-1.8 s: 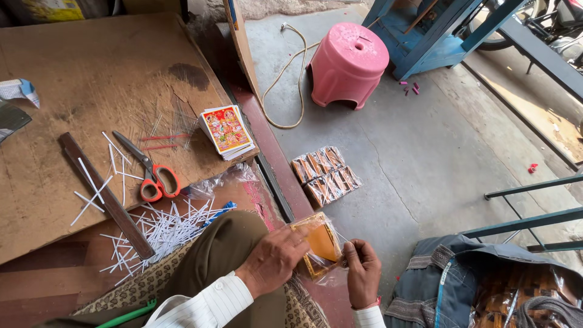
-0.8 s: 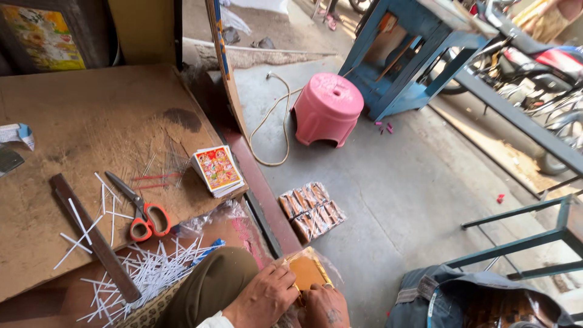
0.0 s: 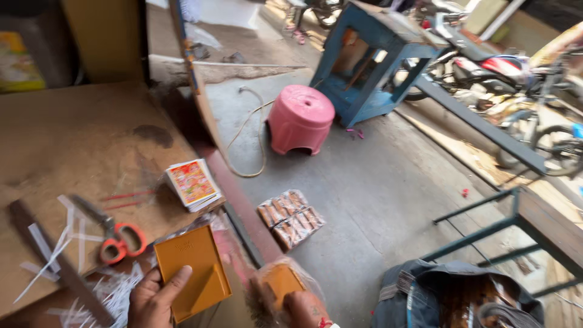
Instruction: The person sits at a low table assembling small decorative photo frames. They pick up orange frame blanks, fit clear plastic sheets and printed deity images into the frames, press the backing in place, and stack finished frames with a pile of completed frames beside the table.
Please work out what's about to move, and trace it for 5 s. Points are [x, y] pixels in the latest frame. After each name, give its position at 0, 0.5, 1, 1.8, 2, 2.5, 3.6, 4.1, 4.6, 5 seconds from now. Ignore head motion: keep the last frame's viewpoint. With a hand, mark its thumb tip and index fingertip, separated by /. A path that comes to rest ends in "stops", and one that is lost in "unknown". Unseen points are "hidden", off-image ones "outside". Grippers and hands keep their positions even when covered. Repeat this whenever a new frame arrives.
orange backing plate with stand: [192, 273] [129, 283] [49, 291] outside outside outside outside outside outside [67, 213]
thin orange open frame rim: hidden hidden hidden hidden hidden hidden [19, 272] [20, 262] [7, 268] outside
left hand: [191, 269]/[193, 254] [131, 278]/[137, 265] [56, 283]/[66, 274] outside outside outside outside outside outside outside
right hand: [287, 305]/[287, 299] [251, 262]/[257, 251] unknown

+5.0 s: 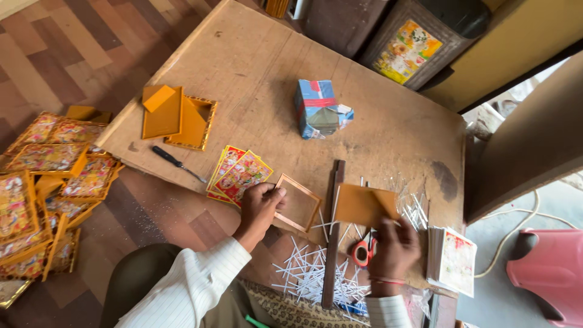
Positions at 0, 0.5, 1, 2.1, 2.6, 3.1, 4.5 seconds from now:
orange backing plate with stand: [366, 206] [404, 213] [398, 219] stops
thin orange open frame rim: [295, 203] [293, 196] [294, 179] [318, 202] [315, 203] [316, 203] [292, 206]
small clear glass pane: hidden hidden hidden [322, 206] [318, 206] [319, 206] [295, 206]
left hand: [284, 191]/[284, 196] [279, 182]/[279, 179] [280, 176]/[280, 171] [296, 198]/[299, 188] [289, 195]/[295, 189] [289, 195]/[295, 190] [277, 202]/[269, 187]
right hand: [385, 222]/[393, 215] [382, 204]/[386, 197] [348, 155]/[347, 151] [340, 224]/[338, 218] [338, 226]/[339, 220] [334, 226]/[337, 222] [326, 271]/[342, 254]

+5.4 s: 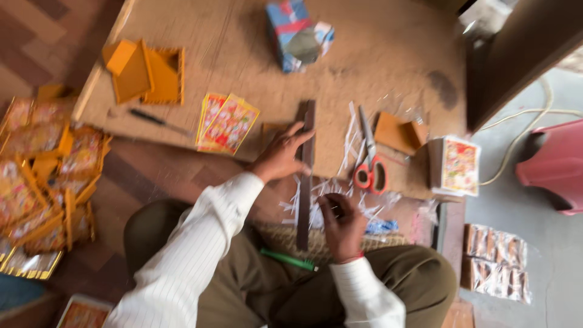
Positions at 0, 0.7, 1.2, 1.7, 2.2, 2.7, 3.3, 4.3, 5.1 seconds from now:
green-handled glass cutter: [289, 260] [280, 257] [276, 259] [285, 264] [373, 202] [333, 185] [334, 148] [334, 173] [329, 184]
left hand: [306, 175]/[312, 131] [304, 174]/[309, 129] [302, 174]/[308, 129] [304, 175]/[309, 129] [305, 174]/[310, 129] [308, 175]/[312, 131] [307, 177]/[314, 132] [309, 174]/[314, 132] [296, 166]/[304, 126]
right hand: [315, 209]/[321, 202] [300, 275]/[297, 260] [296, 270]/[295, 265] [309, 275]/[303, 260] [358, 195]/[356, 189] [324, 181]/[327, 171] [325, 143]/[328, 137] [326, 169]/[323, 168] [317, 187]/[328, 177]

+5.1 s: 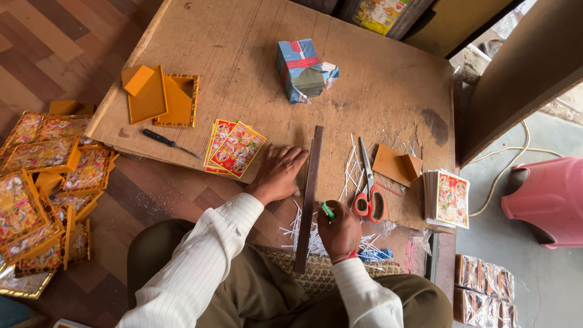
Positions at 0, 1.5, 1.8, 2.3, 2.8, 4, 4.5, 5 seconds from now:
long dark brown ruler: [310, 200] [330, 205] stops
green-handled glass cutter: [327, 210] [368, 187] [368, 185] [361, 187] [357, 189] [376, 163] [368, 164] [362, 170]
left hand: [296, 191]/[306, 154] [308, 157]/[306, 149] [304, 155]/[306, 153] [300, 150]/[300, 142] [301, 151]/[304, 145] [297, 142]/[293, 139] [300, 143]/[296, 138] [301, 145]/[297, 139]
right hand: [316, 212]/[326, 204] [349, 180]/[345, 180] [353, 179]/[349, 180] [339, 183]/[334, 185] [337, 188]/[334, 189] [365, 174]/[361, 163] [347, 176]/[349, 164] [340, 179]/[343, 170]

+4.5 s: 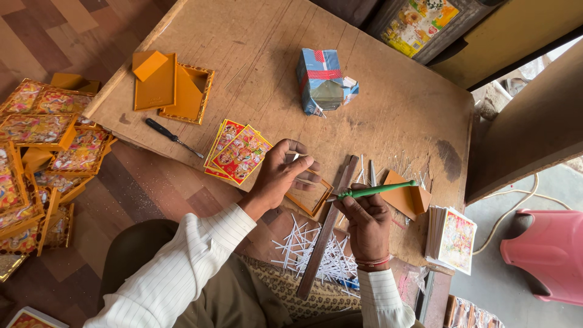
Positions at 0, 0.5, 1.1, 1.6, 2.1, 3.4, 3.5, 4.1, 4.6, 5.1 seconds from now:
green-handled glass cutter: [374, 190] [367, 196] [376, 195] [401, 191] [372, 188] [372, 196] [371, 195] [377, 193] [406, 192] [417, 185]
small clear glass pane: [314, 177] [312, 177] [314, 178] [317, 171] [318, 171] [315, 176] [316, 176] [317, 178] [320, 166] [324, 164]
left hand: [307, 158]/[304, 152] [307, 160]/[304, 153] [307, 160]/[305, 154] [309, 160]/[309, 148] [307, 163]/[309, 141] [311, 165]/[307, 147] [311, 165]/[308, 147] [312, 166]/[309, 150] [311, 165]/[311, 147] [314, 171]/[317, 146]
right hand: [351, 199]/[354, 187] [343, 201]/[347, 192] [347, 200]/[353, 192] [391, 194]/[390, 188] [365, 197]/[354, 192] [349, 198]/[352, 188] [348, 198]/[352, 188] [351, 196]/[353, 191] [385, 186]/[388, 179] [395, 187]/[398, 180]

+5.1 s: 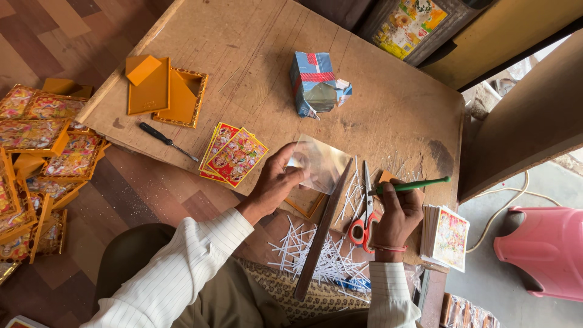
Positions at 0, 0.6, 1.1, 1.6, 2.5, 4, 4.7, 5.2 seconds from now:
thin orange open frame rim: [303, 196] [303, 196] [298, 196] [320, 170] [323, 176] [325, 176] [298, 172] [298, 175]
green-handled glass cutter: [410, 185] [364, 186] [372, 191] [361, 189] [366, 191] [356, 188] [330, 204] [330, 241]
small clear glass pane: [318, 165] [314, 180] [338, 177] [321, 170] [323, 176] [324, 176] [297, 172] [298, 175]
left hand: [308, 172]/[311, 148] [301, 164]/[302, 157] [290, 171]/[291, 168] [302, 175]/[302, 167] [304, 181]/[307, 173] [307, 183]/[307, 173] [288, 177]/[282, 173] [289, 181]/[278, 172]
right hand: [389, 187]/[391, 180] [344, 195]/[340, 191] [354, 191]/[351, 191] [339, 194]/[337, 190] [341, 194]/[341, 190] [342, 191]/[336, 191] [323, 213]/[337, 208] [316, 249]/[338, 234]

